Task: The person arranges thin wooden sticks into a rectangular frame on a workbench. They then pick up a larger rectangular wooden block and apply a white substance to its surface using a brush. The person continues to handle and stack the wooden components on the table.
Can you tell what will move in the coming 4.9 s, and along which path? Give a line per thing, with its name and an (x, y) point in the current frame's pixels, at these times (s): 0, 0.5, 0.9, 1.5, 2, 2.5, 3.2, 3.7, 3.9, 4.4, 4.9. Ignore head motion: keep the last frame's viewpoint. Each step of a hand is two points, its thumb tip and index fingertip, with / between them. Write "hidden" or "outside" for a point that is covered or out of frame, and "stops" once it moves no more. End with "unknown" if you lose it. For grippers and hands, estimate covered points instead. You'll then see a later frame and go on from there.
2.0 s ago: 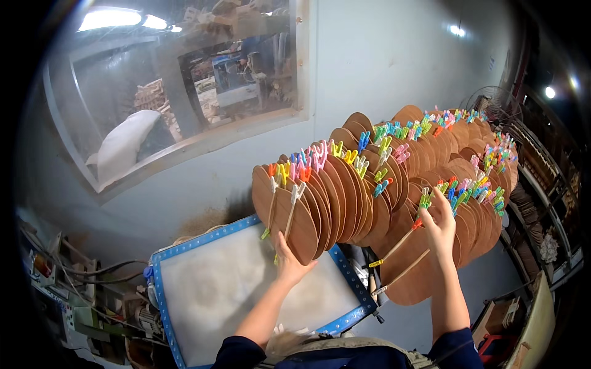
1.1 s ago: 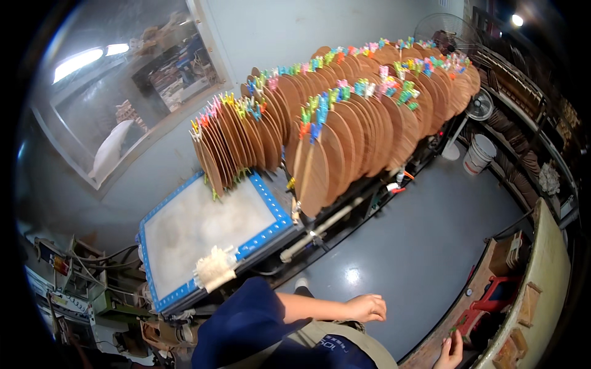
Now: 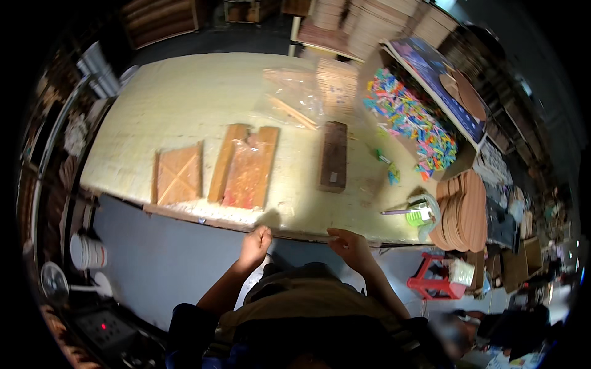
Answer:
dark brown wooden block: (333, 157) (331, 159) (325, 175) (322, 177) (326, 175) (331, 181) (339, 189) stops
bunch of short pale wooden sticks: (336, 100) (336, 100) (336, 100) (336, 100) (336, 110) (336, 143) (338, 160) stops
left hand: (270, 232)/(267, 239) (311, 184)/(303, 173) (325, 187)/(309, 168) (321, 195)/(306, 174) (325, 189)/(311, 168) (331, 192)/(317, 172) (324, 196)/(322, 184) (333, 188)/(336, 186) (334, 185)/(335, 183) stops
right hand: (330, 244)/(332, 231) (310, 189)/(336, 164) (345, 124)/(342, 124) (338, 115)/(338, 97) (336, 121)/(336, 112) (343, 155)/(345, 141) (360, 188)/(355, 190) (357, 178)/(356, 180) stops

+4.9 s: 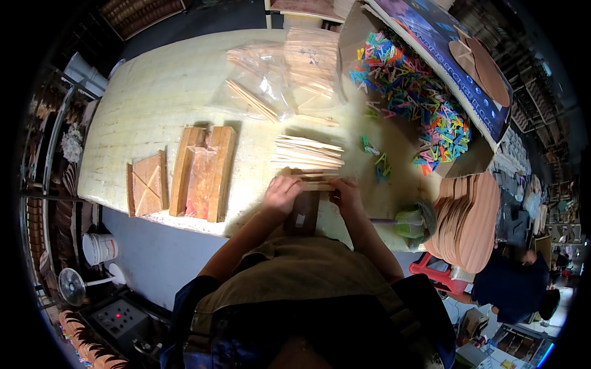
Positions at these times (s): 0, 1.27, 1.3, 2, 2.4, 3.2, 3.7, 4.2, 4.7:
bunch of short pale wooden sticks: (307, 161) (308, 163) (308, 164) (309, 165) (308, 166) (309, 167) (309, 169) (309, 171) (308, 173)
right hand: (332, 178)/(332, 182) (335, 176)/(332, 177) (335, 177)/(332, 177) (332, 174)/(328, 174) (332, 173)/(331, 176) (334, 170)/(331, 174) (332, 171)/(331, 173) (334, 167)/(332, 171) (333, 173)/(332, 176)

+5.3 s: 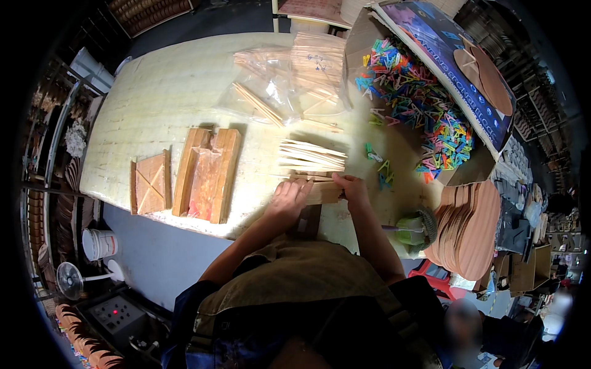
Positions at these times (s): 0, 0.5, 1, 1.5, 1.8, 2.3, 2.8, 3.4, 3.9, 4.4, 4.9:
bunch of short pale wooden sticks: (312, 180) (312, 184) (312, 188) (313, 189) (313, 190) (313, 189) (312, 190) (312, 196) (307, 204) (312, 182) (313, 181)
left hand: (301, 203)/(309, 185) (303, 202)/(311, 186) (304, 203)/(313, 183) (302, 203)/(312, 183) (303, 202)/(312, 183) (302, 202)/(311, 183) (302, 203)/(312, 183) (302, 211)/(314, 190) (256, 182)/(269, 171) (302, 179)/(304, 171) (303, 184)/(304, 181)
right hand: (335, 174)/(335, 182) (338, 178)/(337, 184) (343, 184)/(338, 184) (340, 200)/(335, 193) (341, 197)/(336, 192) (344, 193)/(339, 190) (341, 186)/(336, 185) (337, 165)/(333, 168) (357, 188)/(346, 176) (337, 167)/(333, 170) (334, 164)/(332, 166)

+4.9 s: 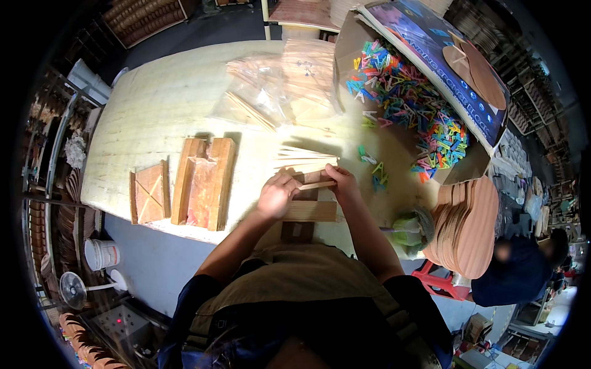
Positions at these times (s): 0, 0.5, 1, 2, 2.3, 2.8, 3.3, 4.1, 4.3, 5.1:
left hand: (297, 190)/(298, 187) (295, 189)/(299, 185) (295, 189)/(301, 181) (296, 187)/(301, 179) (297, 183)/(301, 173) (297, 185)/(305, 173) (294, 186)/(305, 171) stops

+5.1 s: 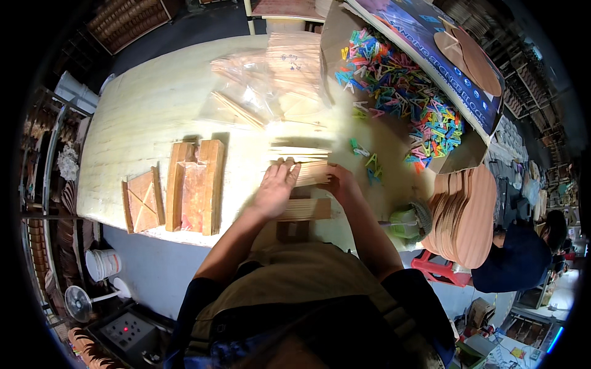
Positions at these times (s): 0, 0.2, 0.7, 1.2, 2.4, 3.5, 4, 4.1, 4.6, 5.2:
left hand: (283, 187)/(298, 164) (283, 188)/(298, 165) (284, 187)/(298, 166) (280, 188)/(297, 166) (284, 186)/(298, 165) (247, 154)/(247, 146) (225, 169)/(216, 155) (200, 184)/(188, 171) (153, 201)/(147, 191) (180, 204)/(169, 188)
right hand: (328, 168)/(323, 164) (331, 178)/(326, 171) (327, 177)/(325, 169) (329, 171)/(325, 166) (322, 156)/(322, 151) (341, 156)/(337, 146) (343, 154)/(346, 139) (324, 168)/(327, 146) (221, 209)/(229, 187) (256, 117)/(261, 104)

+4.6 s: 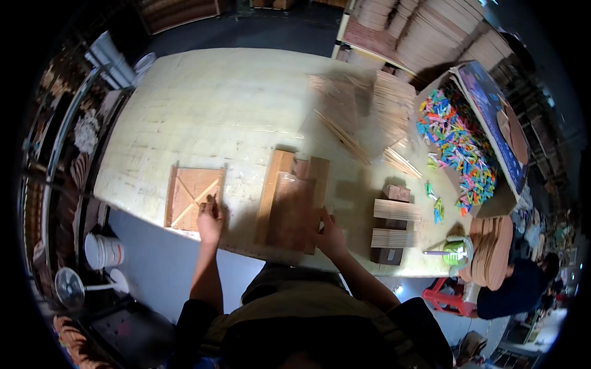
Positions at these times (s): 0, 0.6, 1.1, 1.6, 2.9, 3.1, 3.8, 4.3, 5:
large wooden jig block with side rails: (293, 203) (282, 198) (282, 202) (283, 201) (280, 203) (280, 203) (280, 203) (280, 203) hidden
small bunch of long thin sticks: (343, 137) (336, 131) (280, 195) (281, 197) (281, 197) (281, 197) (281, 197) (281, 197) hidden
clear plastic bag: (339, 115) (339, 115) (339, 115) (337, 113) (326, 114) (330, 115) (330, 108) (291, 143) (231, 247)
thick bundle of long wooden sticks: (338, 87) (338, 87) (338, 87) (338, 87) (325, 85) (320, 88) (310, 70) (278, 118) (213, 264)
left hand: (218, 207)/(212, 194) (259, 216)/(249, 197) (262, 218)/(250, 203) (265, 217)/(254, 205) (285, 144)/(265, 124) (306, 138)/(301, 136) (328, 136)/(340, 129) (211, 153)/(213, 146) (200, 283)/(195, 274)
right hand: (310, 229)/(321, 208) (344, 145)/(351, 134) (299, 197)/(299, 185) (351, 157)/(360, 155) (341, 108)/(328, 98) (320, 113)/(326, 98) (317, 79)/(308, 76) (271, 115)/(263, 110) (253, 256)/(233, 246)

